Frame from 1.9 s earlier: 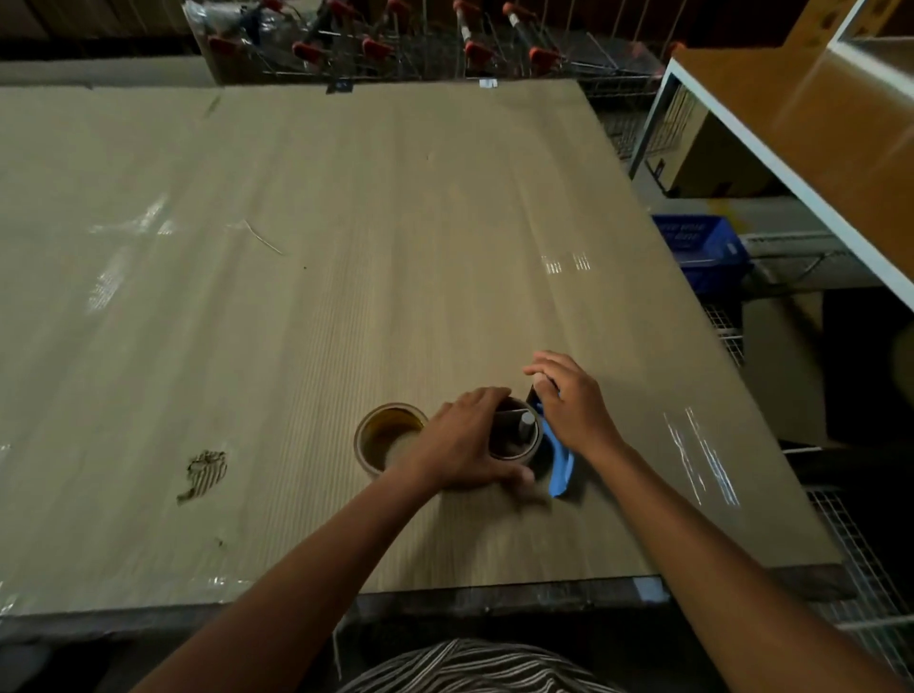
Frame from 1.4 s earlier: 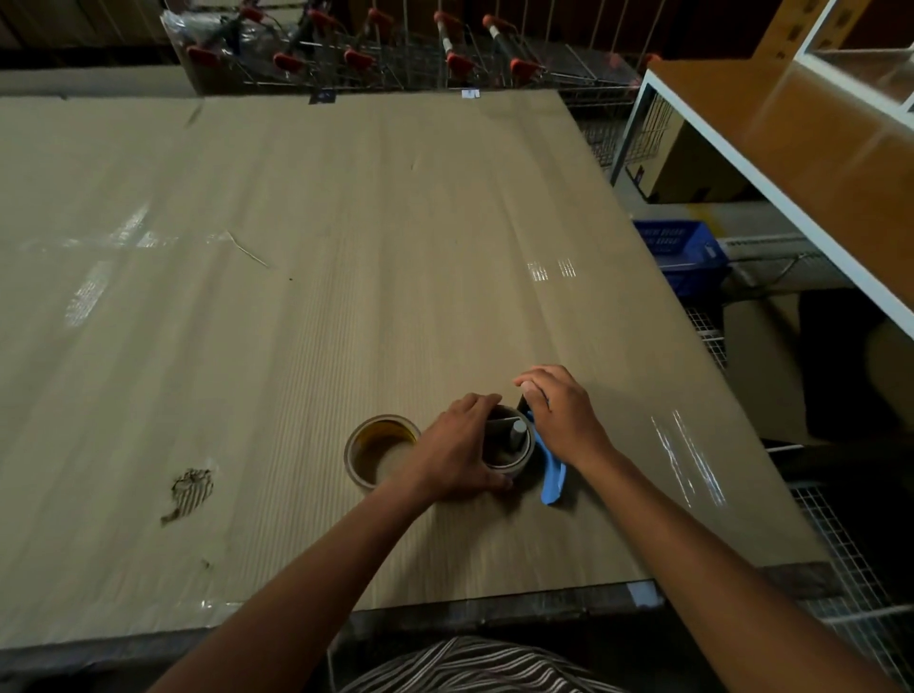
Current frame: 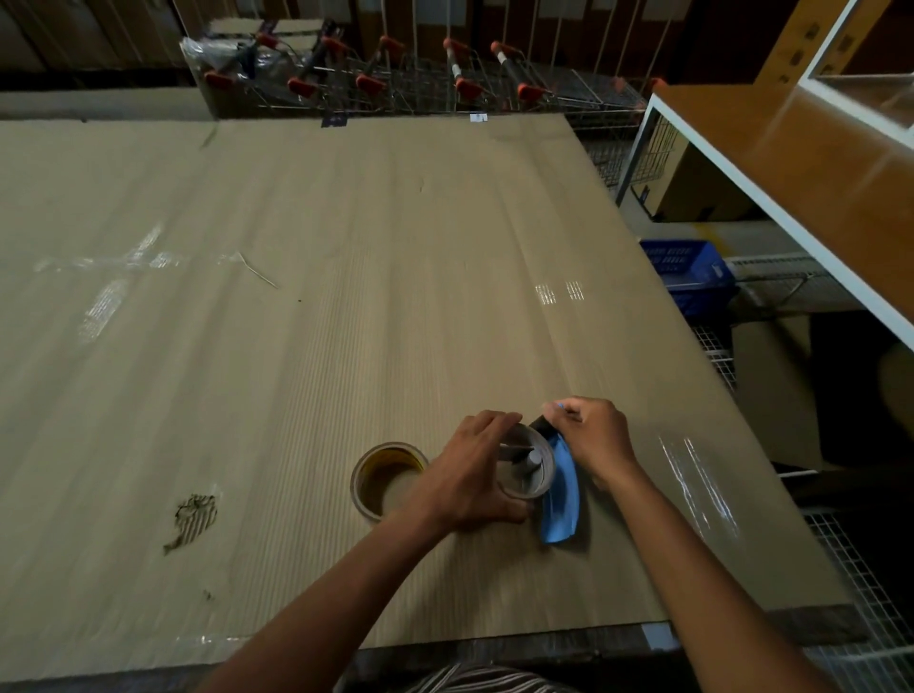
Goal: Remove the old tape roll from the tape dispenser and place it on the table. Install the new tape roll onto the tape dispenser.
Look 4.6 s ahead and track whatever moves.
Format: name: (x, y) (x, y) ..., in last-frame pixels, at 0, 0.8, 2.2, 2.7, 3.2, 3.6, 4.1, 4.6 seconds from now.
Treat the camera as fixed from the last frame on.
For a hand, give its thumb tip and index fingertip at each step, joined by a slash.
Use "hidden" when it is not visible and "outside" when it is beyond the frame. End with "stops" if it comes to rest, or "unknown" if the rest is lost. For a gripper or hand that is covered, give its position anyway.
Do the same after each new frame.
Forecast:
blue tape dispenser: (557, 479) (587, 441) (582, 471) (586, 474) (553, 468) (542, 467) (548, 454) (556, 450)
empty whitish tape core: (523, 463) (538, 432) (484, 408) (448, 384) stops
brown packing tape roll: (390, 481) (390, 481) (390, 481) (390, 481) (390, 481) (385, 484) (404, 442) (488, 434)
left hand: (531, 498)/(519, 405) (551, 489)/(539, 387) (496, 444)/(483, 374) (444, 443)/(409, 369) (424, 551)/(349, 462) (420, 530)/(358, 439) (436, 501)/(383, 387) (506, 504)/(479, 356)
right hand: (547, 403)/(549, 412) (559, 354)/(562, 350) (564, 399)/(568, 403) (574, 399)/(579, 400) (537, 395)/(541, 398) (525, 395)/(528, 396) (530, 388)/(535, 392) (530, 378)/(532, 383)

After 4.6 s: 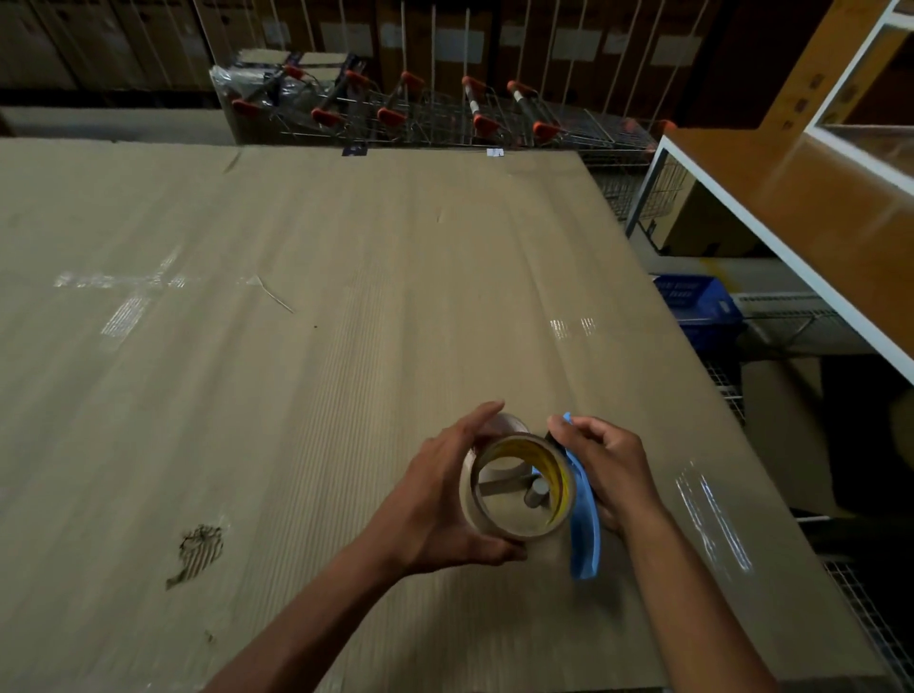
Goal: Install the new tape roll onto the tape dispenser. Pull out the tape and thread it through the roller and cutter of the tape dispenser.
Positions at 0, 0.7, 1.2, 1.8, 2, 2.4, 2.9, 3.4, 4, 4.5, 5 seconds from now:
blue tape dispenser: (576, 496) (583, 494) (588, 486) (550, 470) (510, 468) (497, 455) (514, 457) (509, 456) (501, 495) (508, 533) (513, 522)
brown packing tape roll: (518, 487) (524, 495) (531, 480) (520, 475) (515, 485) (522, 491) (540, 515) (541, 522) (539, 535) (549, 559) (552, 563)
left hand: (528, 555)/(503, 399) (527, 558)/(498, 410) (529, 548)/(475, 396) (542, 534)/(528, 424) (530, 545)/(510, 438) (533, 538)/(508, 438) (544, 592)/(522, 435) (537, 573)/(514, 462) (549, 560)/(520, 480) (551, 580)/(537, 503) (569, 635)/(544, 484)
right hand: (551, 420)/(551, 424) (561, 413)/(559, 422) (583, 402)/(561, 412) (557, 389)/(552, 363) (551, 430)/(529, 403) (538, 461)/(543, 461) (551, 442)/(550, 453) (541, 464)/(546, 463) (559, 432)/(567, 450) (544, 494)/(579, 451) (557, 475)/(591, 469)

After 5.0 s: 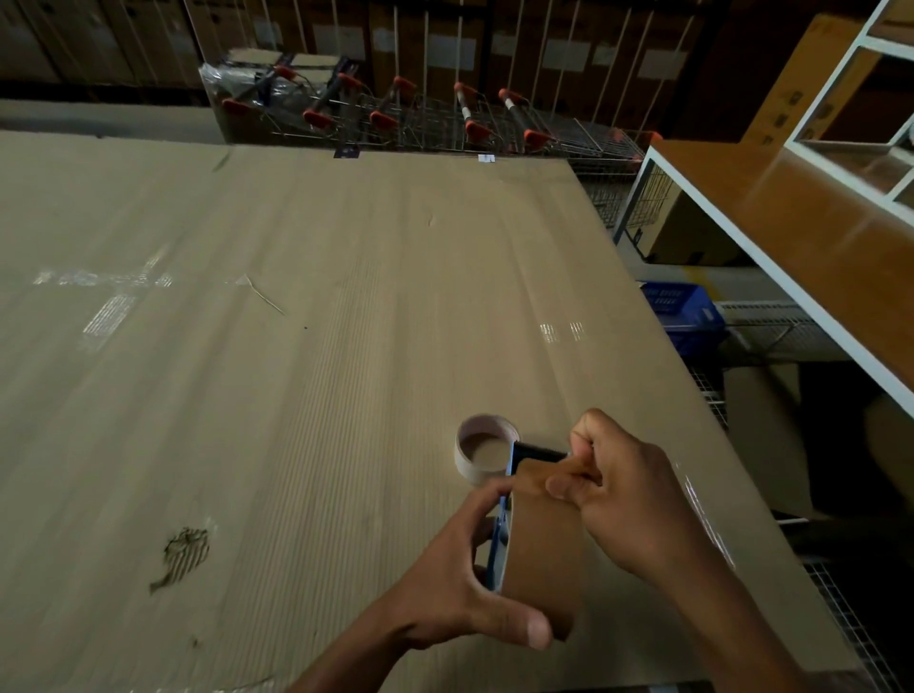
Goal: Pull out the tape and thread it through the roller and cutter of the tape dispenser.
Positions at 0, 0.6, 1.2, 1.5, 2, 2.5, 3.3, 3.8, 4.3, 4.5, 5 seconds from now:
blue tape dispenser: (504, 523) (510, 515) (508, 527) (501, 528) (495, 528) (508, 499) (497, 499) (494, 487) (499, 493) stops
brown packing tape roll: (543, 563) (544, 559) (551, 562) (542, 577) (541, 583) (544, 576) (561, 555) (547, 542) (554, 556) (549, 556) (549, 563)
left hand: (560, 633)/(534, 485) (566, 628)/(537, 491) (503, 520)/(534, 505) (537, 588)/(527, 470) (547, 616)/(531, 522) (552, 568)/(527, 496) (593, 641)/(531, 473) (570, 613)/(521, 453) (577, 634)/(530, 458) (573, 631)/(525, 457) (573, 651)/(524, 470)
right hand: (547, 476)/(582, 469) (560, 468)/(590, 467) (560, 435)/(590, 416) (569, 436)/(571, 429) (599, 434)/(625, 415) (582, 450)/(621, 411) (558, 465)/(613, 416) (563, 463)/(617, 421) (559, 465)/(610, 418) (556, 465)/(608, 418) (546, 467)/(596, 415)

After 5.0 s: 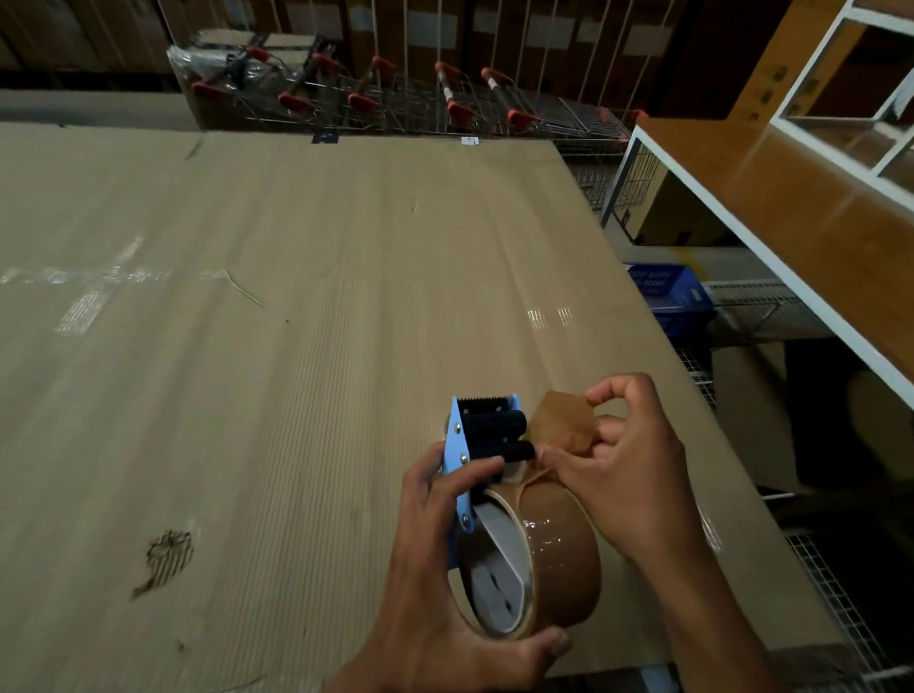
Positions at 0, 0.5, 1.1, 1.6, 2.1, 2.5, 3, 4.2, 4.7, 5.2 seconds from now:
blue tape dispenser: (478, 490) (481, 496) (481, 498) (482, 501) (484, 496) (484, 497) (483, 499) (492, 519) (483, 500) (477, 506)
brown packing tape roll: (536, 557) (540, 564) (533, 570) (531, 578) (532, 576) (526, 583) (529, 571) (530, 591) (515, 579) (509, 591)
left hand: (561, 644)/(509, 463) (581, 650)/(510, 453) (565, 659)/(501, 465) (552, 659)/(505, 468) (546, 647)/(503, 468) (537, 621)/(503, 479) (542, 602)/(510, 468) (539, 643)/(537, 486) (527, 594)/(502, 475) (519, 615)/(505, 478)
right hand: (533, 458)/(582, 403) (542, 455)/(595, 398) (539, 462)/(588, 405) (540, 464)/(594, 411) (551, 460)/(600, 403) (546, 463)/(591, 407) (547, 466)/(583, 416) (550, 480)/(586, 429) (532, 463)/(566, 354) (537, 467)/(552, 451)

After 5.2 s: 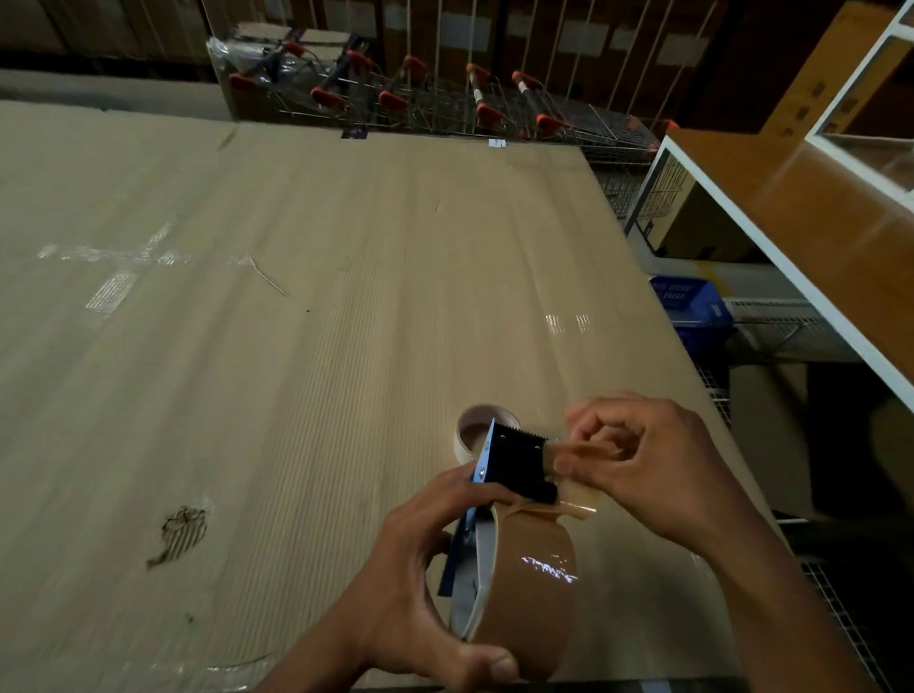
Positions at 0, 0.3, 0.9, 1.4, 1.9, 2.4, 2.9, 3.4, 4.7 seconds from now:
blue tape dispenser: (490, 504) (496, 507) (503, 519) (502, 522) (504, 516) (500, 537) (502, 513) (501, 509) (488, 528)
brown packing tape roll: (518, 592) (534, 596) (542, 602) (530, 601) (537, 604) (549, 617) (537, 598) stops
left hand: (529, 615)/(519, 479) (544, 623)/(532, 478) (543, 627)/(540, 489) (523, 594)/(533, 517) (554, 627)/(515, 502) (559, 659)/(525, 522) (554, 649)/(511, 473) (535, 652)/(530, 478) (548, 644)/(536, 489)
right hand: (552, 471)/(568, 455) (561, 462)/(578, 462) (580, 457)/(588, 463) (559, 453)/(570, 460) (562, 438)/(573, 453) (545, 456)/(571, 463) (534, 429)/(563, 441) (549, 426)/(563, 438) (523, 448)/(528, 453)

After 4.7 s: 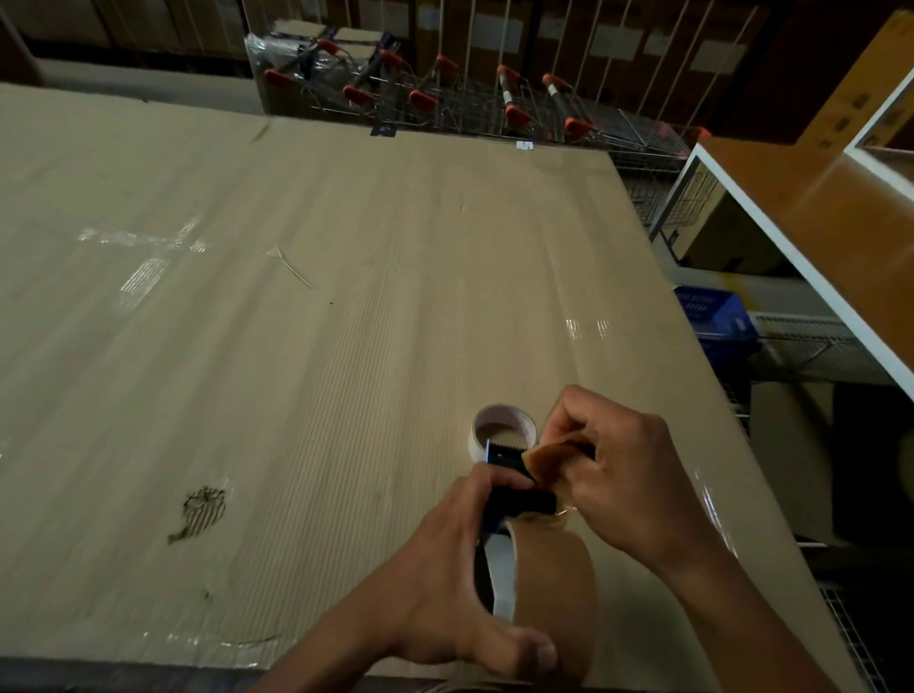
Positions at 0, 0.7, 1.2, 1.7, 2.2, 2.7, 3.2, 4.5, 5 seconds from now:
blue tape dispenser: (504, 524) (507, 530) (511, 516) (503, 530) (494, 524) (494, 549) (482, 567) (476, 483) (481, 498)
brown packing tape roll: (547, 599) (549, 615) (546, 599) (531, 611) (523, 602) (482, 635) (486, 663) (503, 510) (521, 515)
left hand: (560, 642)/(554, 489) (510, 655)/(520, 566) (547, 646)/(540, 482) (569, 659)/(532, 502) (525, 581)/(513, 456) (483, 508)/(499, 501) (501, 619)/(522, 499) (491, 419)/(496, 426) (481, 431)/(485, 436)
right hand: (542, 448)/(548, 453) (555, 440)/(563, 439) (551, 441)/(555, 442) (537, 442)/(541, 440) (520, 435)/(533, 437) (514, 470)/(525, 466) (537, 489)/(558, 487) (491, 412)/(525, 357) (513, 464)/(516, 498)

